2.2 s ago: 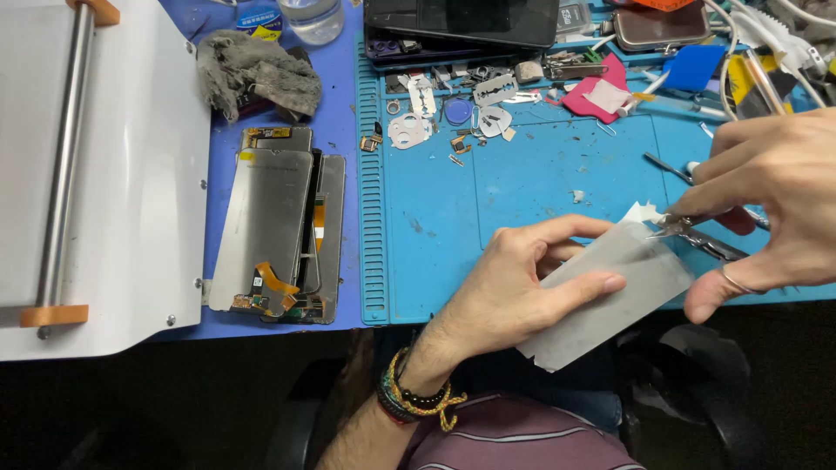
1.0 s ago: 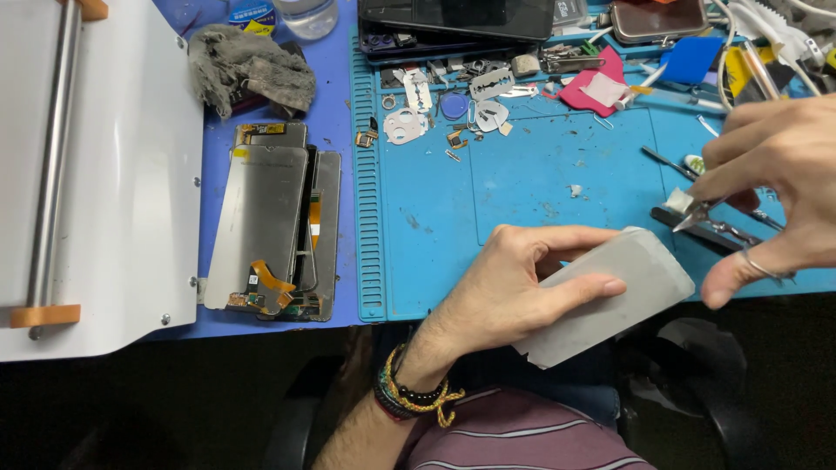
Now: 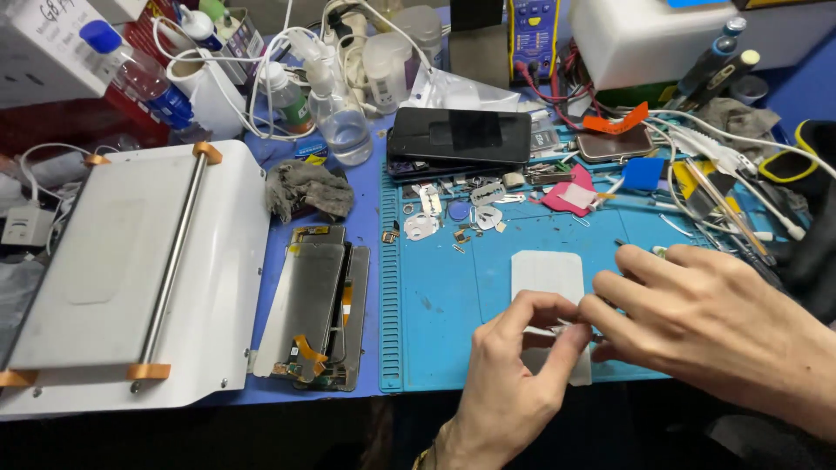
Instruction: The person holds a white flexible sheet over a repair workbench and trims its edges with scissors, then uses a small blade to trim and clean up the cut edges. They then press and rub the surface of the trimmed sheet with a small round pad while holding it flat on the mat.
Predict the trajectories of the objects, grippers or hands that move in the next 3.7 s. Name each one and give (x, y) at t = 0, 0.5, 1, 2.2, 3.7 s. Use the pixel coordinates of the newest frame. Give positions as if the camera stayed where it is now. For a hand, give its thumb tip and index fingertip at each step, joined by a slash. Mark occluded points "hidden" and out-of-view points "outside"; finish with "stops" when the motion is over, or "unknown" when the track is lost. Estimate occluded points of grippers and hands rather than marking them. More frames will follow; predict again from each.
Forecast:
small metal scissors: (584, 334) (647, 284) (646, 248) (635, 266) (635, 266)
small white sheet scrap: (559, 329) (538, 312) (515, 295) (571, 341) hidden
left hand: (586, 329)/(575, 319) (510, 309)/(514, 314) (518, 304)/(518, 271) (576, 342)/(569, 342) (542, 319)/(523, 301)
right hand: (601, 318)/(617, 311) (629, 321)/(649, 250) (690, 293)/(626, 223) (579, 349)/(576, 346) outside

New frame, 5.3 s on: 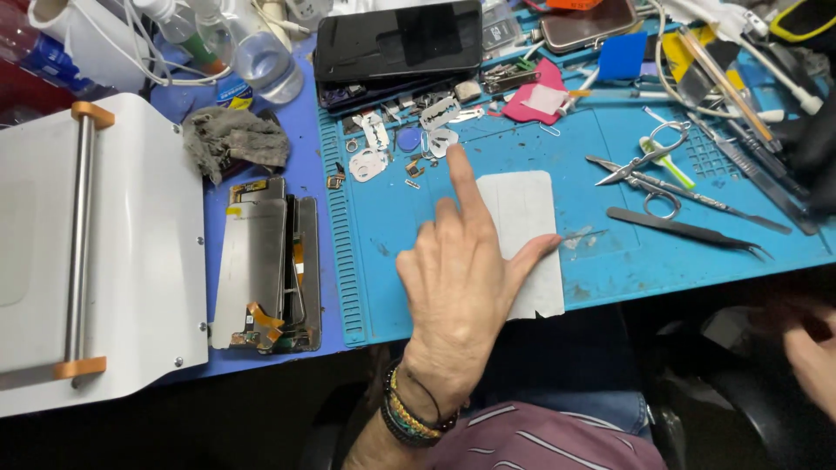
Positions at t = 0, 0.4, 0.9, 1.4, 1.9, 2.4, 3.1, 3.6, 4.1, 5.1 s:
white flexible sheet: (520, 238) (527, 241) (537, 214) (548, 185) (509, 254) (508, 275) (507, 294) (513, 299) (509, 299) (514, 306)
small metal scissors: (627, 171) (627, 171) (627, 171) (627, 171) (627, 171) (627, 171) (627, 171) (656, 170) (642, 178) (586, 247)
left hand: (566, 244)/(451, 149) (505, 216)/(472, 143) (559, 274)/(621, 221) (485, 233)/(476, 196) (457, 237)/(462, 267) (488, 241)/(489, 202) (499, 244)/(514, 217) (499, 252)/(515, 222) (486, 252)/(499, 217) (504, 263)/(515, 233)
right hand: (785, 310)/(773, 304) (772, 316)/(761, 299) (620, 252)/(607, 161) (597, 173)/(628, 184) (556, 293)/(581, 309) (535, 339)/(550, 339) (689, 161)/(662, 130) (691, 160)/(675, 149) (615, 219)/(591, 199) (567, 298)/(557, 257)

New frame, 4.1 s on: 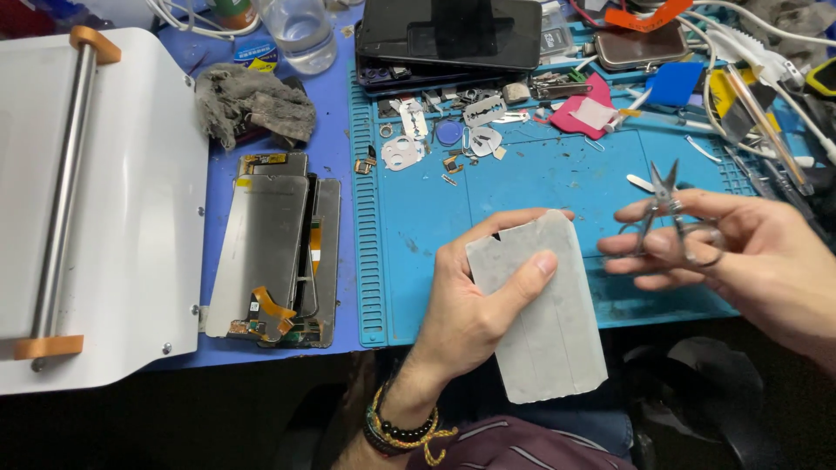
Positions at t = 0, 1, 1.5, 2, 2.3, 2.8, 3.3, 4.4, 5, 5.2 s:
small metal scissors: (667, 202) (618, 263) (608, 260) (605, 252) (603, 245) (598, 248) (610, 247) (602, 248) stops
left hand: (551, 260)/(559, 225) (568, 274)/(572, 244) (566, 274)/(573, 244) (562, 271)/(569, 242) (565, 274)/(572, 244) (565, 271)/(572, 241) (561, 266)/(568, 238) (566, 273)/(574, 242) stops
right hand: (658, 239)/(627, 217) (612, 314)/(604, 272) (604, 309)/(601, 265) (604, 290)/(606, 250) (601, 289)/(607, 251) (599, 285)/(606, 252) (600, 288)/(614, 243) (598, 287)/(610, 250) stops

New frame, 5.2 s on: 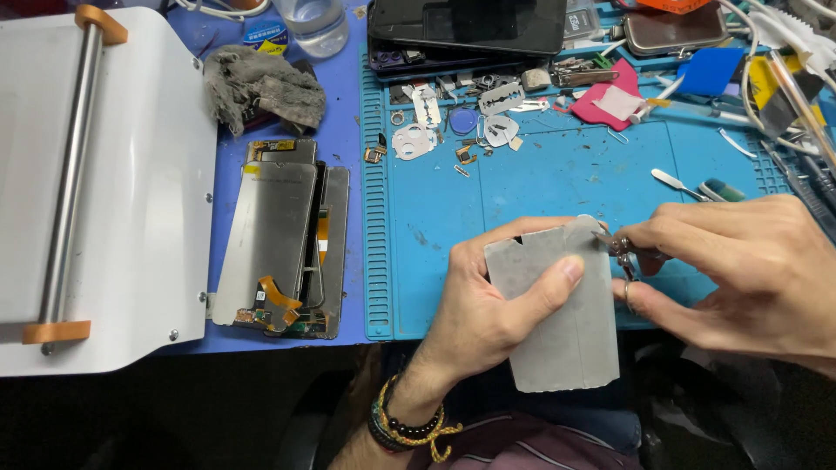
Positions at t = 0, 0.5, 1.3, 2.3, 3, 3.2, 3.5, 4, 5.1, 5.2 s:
white flexible sheet: (556, 307) (556, 306) (556, 308) (558, 304) (562, 313) (566, 323) (567, 317) (562, 308) stops
small metal scissors: (618, 245) (620, 245) (627, 255) (624, 240) (631, 248) (655, 222) (665, 249) (635, 262) (642, 260) (642, 259)
left hand: (578, 267)/(591, 235) (576, 265)/(587, 235) (577, 267)/(579, 240) (577, 262)/(578, 239) (585, 269)/(586, 248) (593, 286)/(596, 265) (591, 280)/(595, 254) (583, 274)/(589, 248) stops
right hand: (615, 284)/(624, 248) (614, 278)/(625, 245) (620, 311)/(621, 261) (620, 264)/(632, 243) (619, 287)/(632, 221) (642, 262)/(650, 177) (653, 307)/(654, 253) (613, 323)/(635, 270) (613, 315)/(645, 274) (616, 317)/(650, 274)

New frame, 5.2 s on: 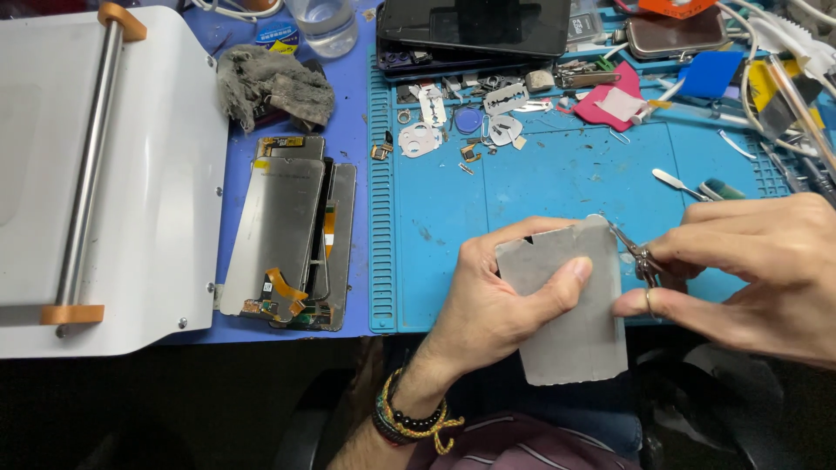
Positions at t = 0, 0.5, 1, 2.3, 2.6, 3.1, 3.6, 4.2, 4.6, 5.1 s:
white flexible sheet: (564, 302) (565, 307) (569, 305) (580, 322) (571, 319) (564, 346) (545, 329) (540, 335) (537, 333) (532, 343)
small metal scissors: (641, 256) (705, 187) (664, 190) stops
metal scalpel: hidden hidden hidden outside (793, 189) (797, 189) (659, 233) (639, 251) (634, 253) (636, 274)
left hand: (585, 268)/(592, 240) (573, 260)/(581, 235) (574, 254)/(586, 219) (597, 274)/(598, 261) (591, 271)/(591, 257) (595, 275)/(597, 262) (567, 250)/(570, 235) (564, 249)/(570, 246) (559, 248)/(568, 253) (566, 259)/(568, 266)
right hand: (615, 312)/(649, 270) (705, 215)/(690, 155) (721, 172)/(726, 130) outside (808, 212)/(832, 215) (817, 208)/(814, 196) (672, 233)/(657, 232) (653, 236)/(639, 242) (646, 246)/(625, 238) (645, 262)/(622, 257)

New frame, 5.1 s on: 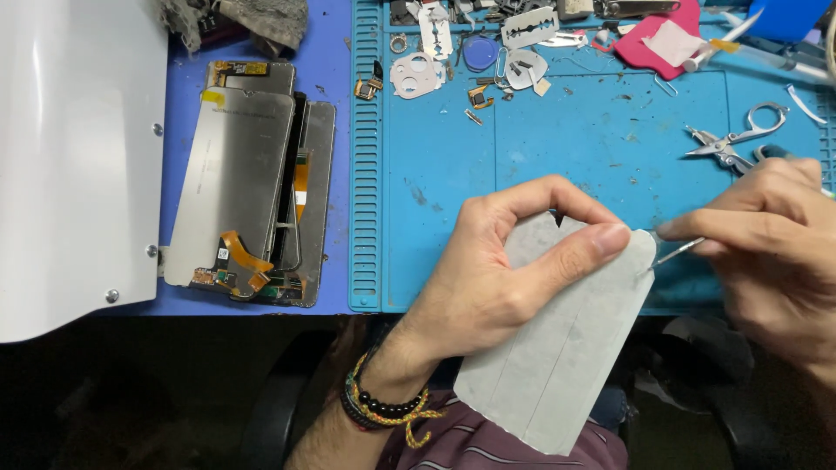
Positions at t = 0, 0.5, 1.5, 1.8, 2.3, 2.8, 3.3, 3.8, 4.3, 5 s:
metal scalpel: (679, 249) (774, 239) (804, 218) (684, 252) (664, 286) (708, 249) (664, 265) (645, 272) (672, 267) (658, 262)
left hand: (617, 235)/(612, 242) (616, 225)/(613, 238) (610, 221)/(610, 232) (615, 225)/(615, 235) (619, 232)/(617, 240) (601, 204)/(602, 211) (601, 204)/(604, 209) (606, 212)/(604, 222) (595, 202)/(600, 209) (586, 197)/(590, 205)
right hand: (696, 237)/(665, 227) (793, 215)/(759, 214) (794, 318)/(780, 201) (701, 255)/(672, 225) (679, 284)/(663, 252) (738, 232)/(696, 214) (683, 263)/(659, 224) (657, 262)/(639, 254) (699, 258)/(663, 232) (672, 264)/(647, 211)

